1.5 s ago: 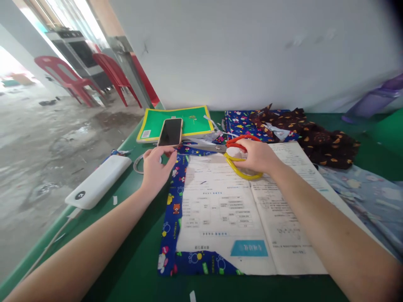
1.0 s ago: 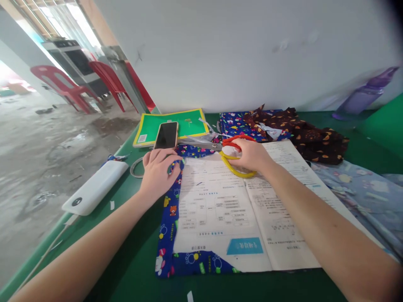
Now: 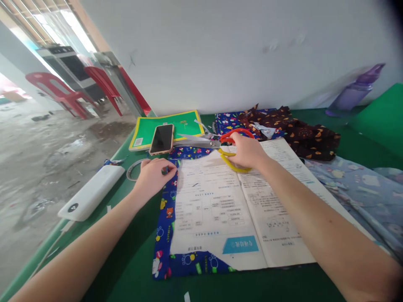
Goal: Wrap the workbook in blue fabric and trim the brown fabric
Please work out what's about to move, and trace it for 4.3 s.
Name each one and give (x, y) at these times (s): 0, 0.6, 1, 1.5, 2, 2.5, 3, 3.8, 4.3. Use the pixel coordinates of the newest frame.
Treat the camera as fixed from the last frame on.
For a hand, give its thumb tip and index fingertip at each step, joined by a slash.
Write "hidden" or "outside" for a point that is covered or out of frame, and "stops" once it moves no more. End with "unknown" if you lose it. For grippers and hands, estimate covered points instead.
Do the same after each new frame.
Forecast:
red and yellow handled scissors: (219, 144) (218, 150) (218, 146) (206, 142) (200, 139) (203, 139) (206, 136) (210, 136) (206, 136)
left hand: (176, 169)/(175, 171) (173, 167)/(172, 171) (173, 167)/(173, 171) (172, 167)/(171, 171) (171, 167)/(169, 171) (170, 165)/(167, 170) (171, 163)/(162, 169) (176, 165)/(177, 161) (172, 161)/(175, 159)
right hand: (225, 156)/(229, 143) (231, 154)/(226, 146) (232, 146)/(221, 139) (221, 137)/(206, 136) (211, 135)/(201, 135) (214, 135)/(204, 133) (218, 133)/(209, 131) (221, 128)/(212, 127) (214, 129)/(205, 126)

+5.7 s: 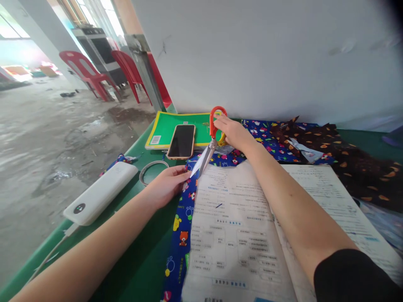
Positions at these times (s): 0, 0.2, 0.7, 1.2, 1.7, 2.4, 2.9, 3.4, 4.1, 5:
red and yellow handled scissors: (213, 143) (212, 143) (212, 144) (212, 145) (212, 145) (218, 138) (237, 147) (249, 199) (223, 239) (208, 235)
workbook with blue patterned fabric cover: (274, 228) (273, 228) (274, 227) (272, 228) (273, 228) (273, 229) (279, 244) (277, 244) (275, 238) (272, 235)
right hand: (225, 131)/(210, 131) (224, 130)/(209, 131) (225, 132)/(208, 131) (226, 134)/(207, 133) (225, 134)/(209, 135) (231, 127)/(218, 127) (245, 156)/(249, 146) (255, 235)/(262, 211) (213, 277)/(239, 266) (194, 261)/(219, 267)

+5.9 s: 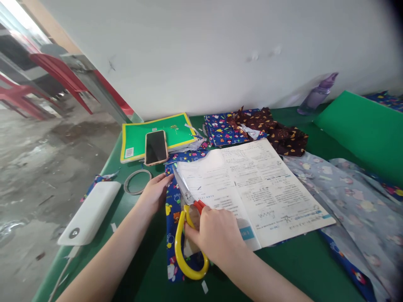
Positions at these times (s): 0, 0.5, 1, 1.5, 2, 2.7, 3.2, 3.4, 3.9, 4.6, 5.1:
red and yellow handled scissors: (190, 204) (190, 205) (192, 206) (215, 202) (239, 153) (215, 140) (203, 140) (199, 139) (192, 138) (185, 139) (183, 140)
workbook with blue patterned fabric cover: (234, 193) (234, 194) (235, 194) (235, 194) (236, 196) (237, 192) (233, 190) (232, 189) (231, 187) (228, 185) (227, 184)
left hand: (176, 177)/(176, 173) (178, 177)/(177, 173) (177, 176)/(176, 174) (173, 174)/(173, 170) (171, 167)/(174, 167) (171, 166)/(173, 162) unknown
right hand: (185, 221)/(201, 222) (184, 224)/(201, 223) (188, 225)/(202, 225) (220, 223)/(228, 218) (250, 165)/(251, 154) (222, 144)/(224, 134) (210, 134)/(204, 128) (206, 132)/(196, 128) (199, 131)/(187, 127) (190, 128)/(180, 129) (185, 127)/(179, 132)

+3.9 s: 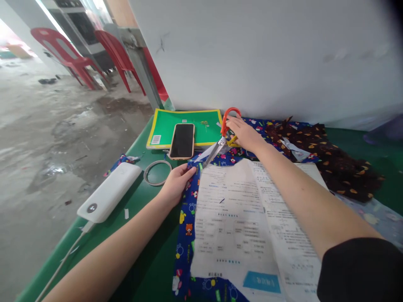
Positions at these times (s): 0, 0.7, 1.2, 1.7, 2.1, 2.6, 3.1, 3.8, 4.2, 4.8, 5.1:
red and yellow handled scissors: (224, 141) (216, 140) (214, 141) (213, 141) (212, 142) (211, 142) (213, 141) (233, 141) (255, 146) (280, 142) (273, 144)
workbook with blue patterned fabric cover: (266, 218) (263, 215) (261, 213) (262, 213) (262, 213) (261, 214) (263, 213) (265, 221) (267, 226) stops
left hand: (200, 168)/(200, 166) (200, 167)/(200, 168) (200, 169)/(201, 169) (200, 168)/(200, 170) (200, 168)/(201, 169) (200, 169)/(201, 167) (201, 169)/(201, 166) (198, 166)/(199, 165) (203, 176)/(200, 166) (204, 192)/(202, 179) (202, 197)/(201, 183)
right hand: (234, 135)/(222, 127) (225, 129)/(214, 128) (220, 126)/(212, 130) (218, 126)/(210, 131) (216, 128)/(210, 132) (215, 127)/(211, 132) (215, 126)/(212, 132) (244, 134)/(237, 133) (269, 150)/(270, 143) (286, 153)/(290, 146) (283, 149)/(286, 141)

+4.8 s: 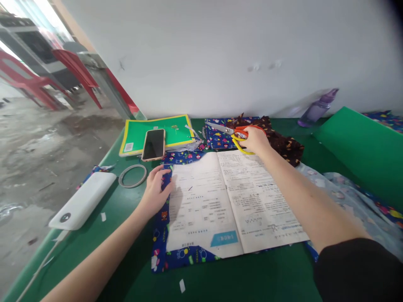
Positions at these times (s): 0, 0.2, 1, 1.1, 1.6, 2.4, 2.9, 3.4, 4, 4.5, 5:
workbook with blue patterned fabric cover: (227, 197) (227, 199) (228, 199) (228, 199) (228, 204) (225, 207) (209, 214) (206, 216) (228, 229) (213, 228) (189, 229)
left hand: (173, 181)/(171, 172) (173, 186)/(171, 176) (175, 194)/(177, 181) (175, 196)/(177, 182) (167, 201)/(167, 185) (160, 200)/(161, 189) (153, 199)/(152, 189) (182, 228)/(187, 206) (232, 268)/(233, 228) (187, 199)/(193, 199) (159, 190)/(172, 192)
right hand: (239, 141)/(241, 135) (237, 138)/(238, 132) (223, 177)/(222, 158) (223, 178)/(222, 159) (239, 175)/(238, 162) (278, 181)/(273, 176) (272, 181)/(268, 176) (266, 185)/(263, 181) (265, 157)/(257, 137) (212, 162)/(210, 166) (198, 171)/(198, 170)

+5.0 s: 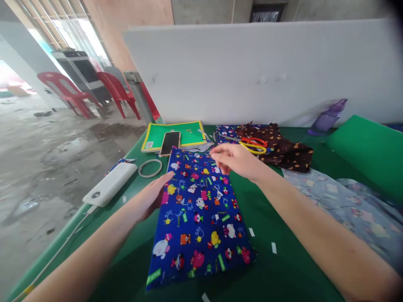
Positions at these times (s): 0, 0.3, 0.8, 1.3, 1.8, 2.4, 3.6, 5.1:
workbook with blue patterned fabric cover: (200, 208) (199, 209) (207, 199) (217, 193) stops
left hand: (176, 173)/(185, 179) (180, 191)/(181, 179) (183, 183)/(186, 175) (188, 172)/(191, 170) (198, 191)/(197, 174) (194, 190)/(193, 176) (209, 167)/(206, 155) (198, 188)/(199, 192)
right hand: (211, 156)/(210, 158) (231, 179)/(235, 183) (231, 186)/(230, 185) (236, 182)/(234, 180) (237, 183)/(239, 168) (192, 251)/(192, 236) (194, 252)/(195, 251) (237, 197)/(235, 200)

